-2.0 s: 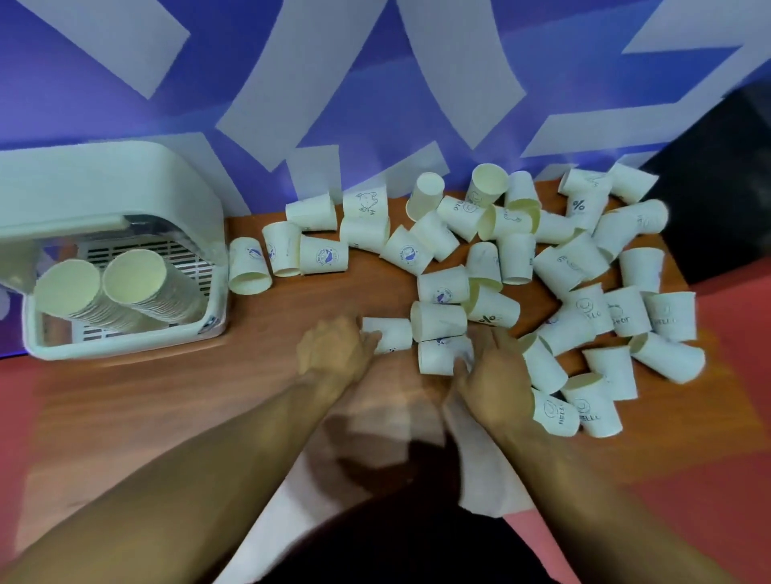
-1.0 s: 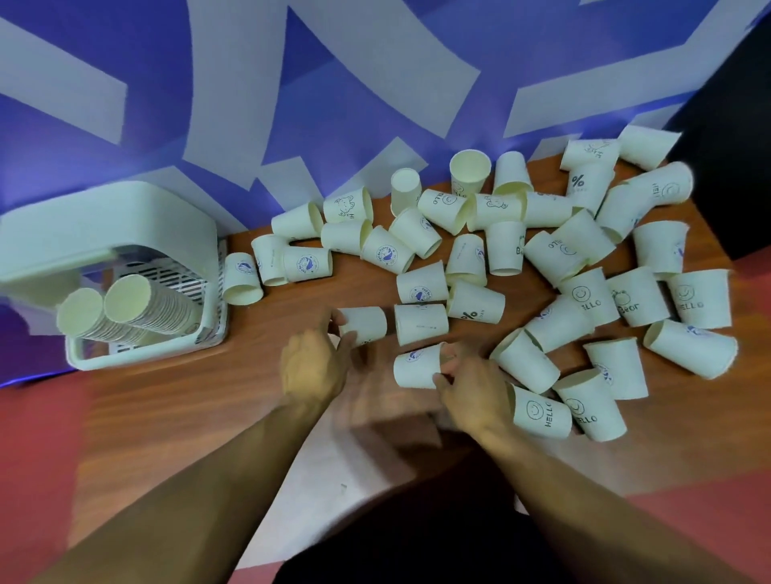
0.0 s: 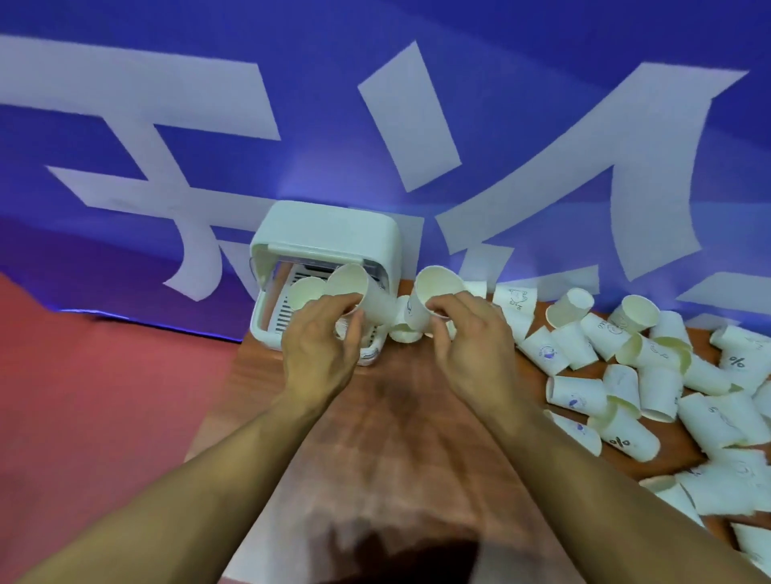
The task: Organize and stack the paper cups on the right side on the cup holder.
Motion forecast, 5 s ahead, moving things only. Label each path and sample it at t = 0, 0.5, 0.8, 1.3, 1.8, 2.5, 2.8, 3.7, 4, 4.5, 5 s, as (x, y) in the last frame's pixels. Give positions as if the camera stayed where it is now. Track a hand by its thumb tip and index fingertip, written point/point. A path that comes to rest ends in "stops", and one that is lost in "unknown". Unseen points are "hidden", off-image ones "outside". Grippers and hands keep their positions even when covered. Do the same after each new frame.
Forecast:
white paper cup: (361, 293) (279, 271) (276, 272) (291, 276) (302, 281) (306, 289) (305, 287) hidden hidden hidden hidden
white paper cup with blue logo: (434, 296) (347, 277) (342, 290) (348, 300) (348, 299) (349, 299) (347, 298) hidden hidden hidden hidden
white HELLO smiley paper cup: (697, 575) (697, 575) (697, 575) (697, 575) (697, 575) (697, 575) (697, 575) (697, 575) (697, 575) outside outside
left hand: (356, 311)/(354, 299) (279, 290)/(279, 279) (276, 291)/(277, 280) (291, 296)/(293, 285) (307, 291)/(311, 299) (312, 305)/(318, 317) (319, 302)/(321, 304) (669, 420)/(670, 410) (749, 480)/(744, 479) outside/(703, 543) (694, 582)/(693, 552)
right hand: (440, 323)/(432, 306) (355, 298)/(345, 291) (353, 316)/(339, 308) (364, 340)/(344, 321) (357, 351)/(337, 326) (363, 340)/(345, 316) (361, 331)/(348, 303) (764, 496)/outside outside outside outside

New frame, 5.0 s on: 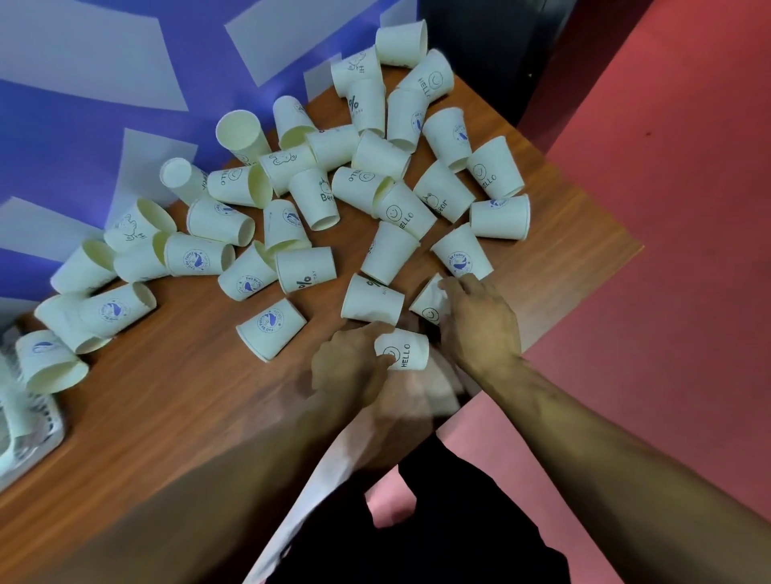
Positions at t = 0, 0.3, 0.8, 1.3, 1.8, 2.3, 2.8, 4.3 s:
white HELLO smiley paper cup: (402, 350) (393, 337) (350, 346) (181, 350) outside outside outside outside
white HELLO smiley paper cup: (432, 301) (424, 303) (414, 305) (188, 351) outside outside outside outside
left hand: (393, 351)/(390, 323) (388, 348)/(394, 323) (344, 353)/(348, 315) (155, 384)/(107, 347) outside outside outside outside
right hand: (457, 322)/(449, 292) (431, 311)/(421, 287) (434, 306)/(423, 304) (226, 324)/(230, 321) outside outside outside outside

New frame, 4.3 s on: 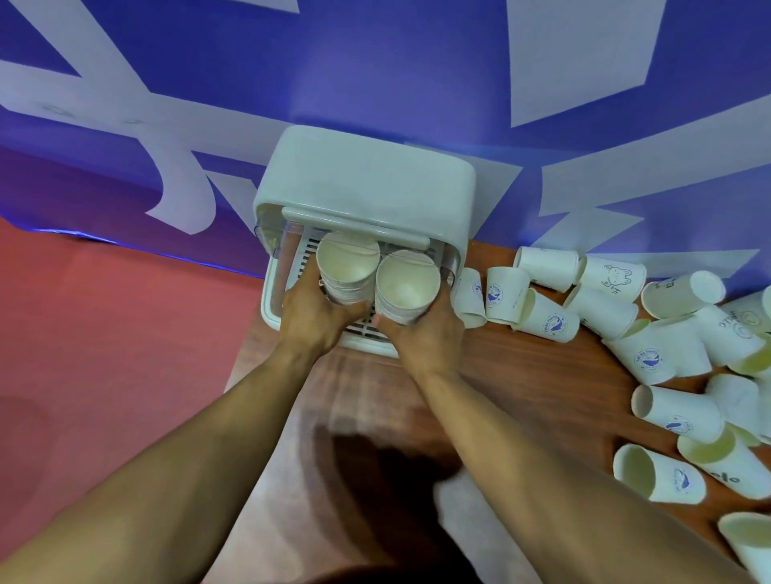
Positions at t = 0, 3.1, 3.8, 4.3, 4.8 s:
white paper cup with blue logo: (660, 474) (668, 482) (627, 427) (373, 313) (344, 301)
white paper cup: (749, 542) (741, 545) (685, 441) (473, 327) (410, 312)
tall stack of paper cups: (349, 283) hidden (364, 253) stops
tall stack of paper cups: (402, 305) (419, 264) stops
left hand: (374, 301)/(338, 254) (676, 480)/(652, 444) (629, 428)/(613, 434) (369, 348)/(373, 365) (333, 333)/(351, 327)
right hand: (371, 317)/(420, 276) outside (719, 492)/(721, 484) (492, 385)/(483, 370) (417, 348)/(405, 335)

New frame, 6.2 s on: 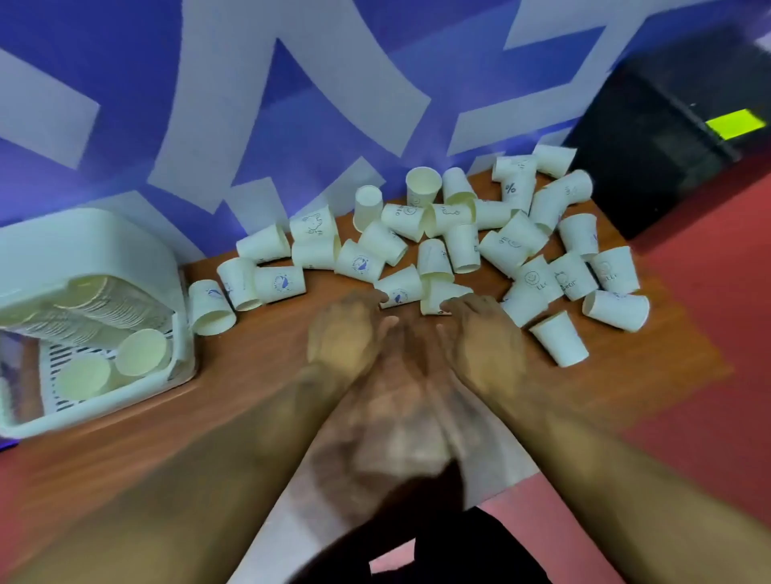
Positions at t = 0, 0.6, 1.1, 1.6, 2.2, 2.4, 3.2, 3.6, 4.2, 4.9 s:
white paper cup with percent sign: (446, 297) (455, 297) (452, 295) (466, 305) (296, 322) (171, 337) (26, 363) (53, 370) (80, 369) (89, 364)
white paper cup with blue logo: (559, 338) (555, 331) (549, 348) (522, 339) (361, 312) (246, 315) (116, 330) (141, 341) stops
left hand: (396, 313)/(385, 298) (470, 301)/(454, 292) (459, 294)/(441, 283) (458, 299)/(452, 291) (280, 322)/(281, 315) (150, 353)/(149, 344) (28, 396)/(31, 384) (57, 404)/(60, 390) (85, 396)/(95, 383) (129, 377)/(110, 356)
right hand: (442, 329)/(447, 315) (570, 325)/(562, 307) (565, 340)/(560, 336) (535, 335)/(536, 331) (361, 319)/(360, 310) (240, 332)/(244, 324) (109, 357)/(110, 354) (128, 358)/(138, 362) (141, 359)/(142, 364) (204, 356)/(201, 344)

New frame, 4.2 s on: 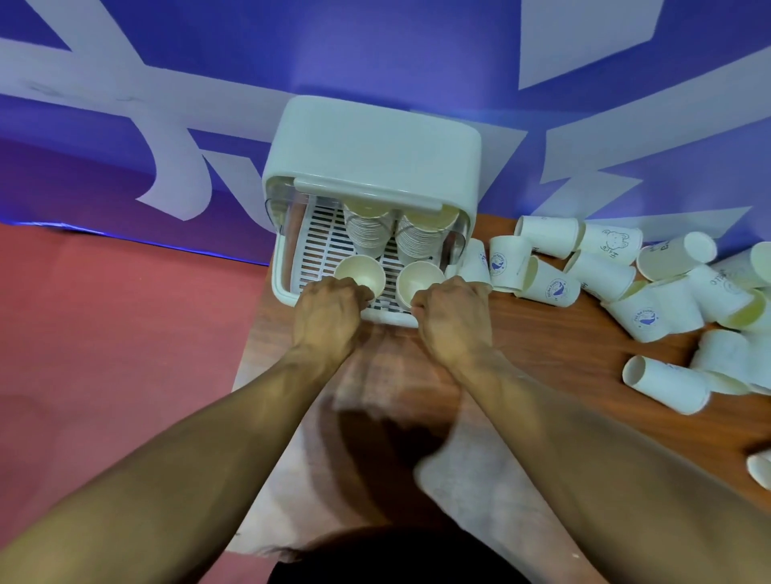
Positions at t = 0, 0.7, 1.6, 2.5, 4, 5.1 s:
white paper cup with blue logo: (666, 384) (666, 384) (688, 394) (722, 406) (346, 261) (374, 278)
white paper cup with blue logo: outside outside outside (770, 431) (423, 276) (420, 280)
left hand: (358, 308)/(366, 298) (415, 321)/(409, 291) (696, 417)/(722, 392) (747, 409)/(730, 413) (359, 291)/(363, 284) (383, 302)/(380, 288)
right hand: (421, 304)/(414, 306) (507, 351)/(511, 337) outside outside (439, 316)/(431, 310) (420, 299)/(420, 286)

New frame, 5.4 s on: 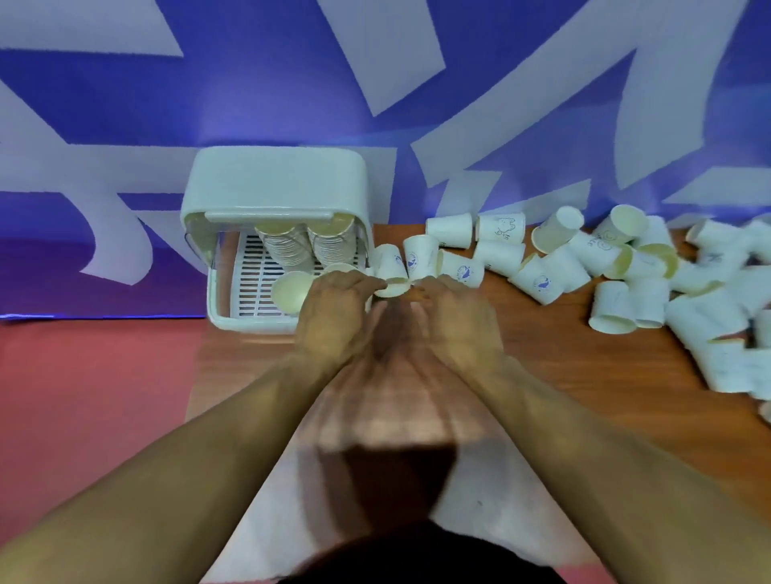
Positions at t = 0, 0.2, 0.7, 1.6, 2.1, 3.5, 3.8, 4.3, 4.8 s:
white HELLO smiley paper cup: (725, 365) (725, 365) (725, 365) (735, 374) (762, 336) (286, 270) (292, 283) stops
white paper cup with blue logo: outside outside outside outside outside (345, 284) stops
left hand: (380, 302)/(379, 289) (494, 317)/(490, 307) (743, 394)/(743, 381) (747, 376)/(751, 350) (770, 346)/(764, 336) (285, 288)/(287, 290) (290, 303)/(296, 308) (322, 293)/(313, 281) (427, 269)/(410, 253)
right hand: (414, 300)/(415, 282) (539, 332)/(544, 311) outside outside outside (337, 302)/(340, 309) (332, 294)/(337, 302) (355, 275)/(358, 269) (429, 252)/(425, 228)

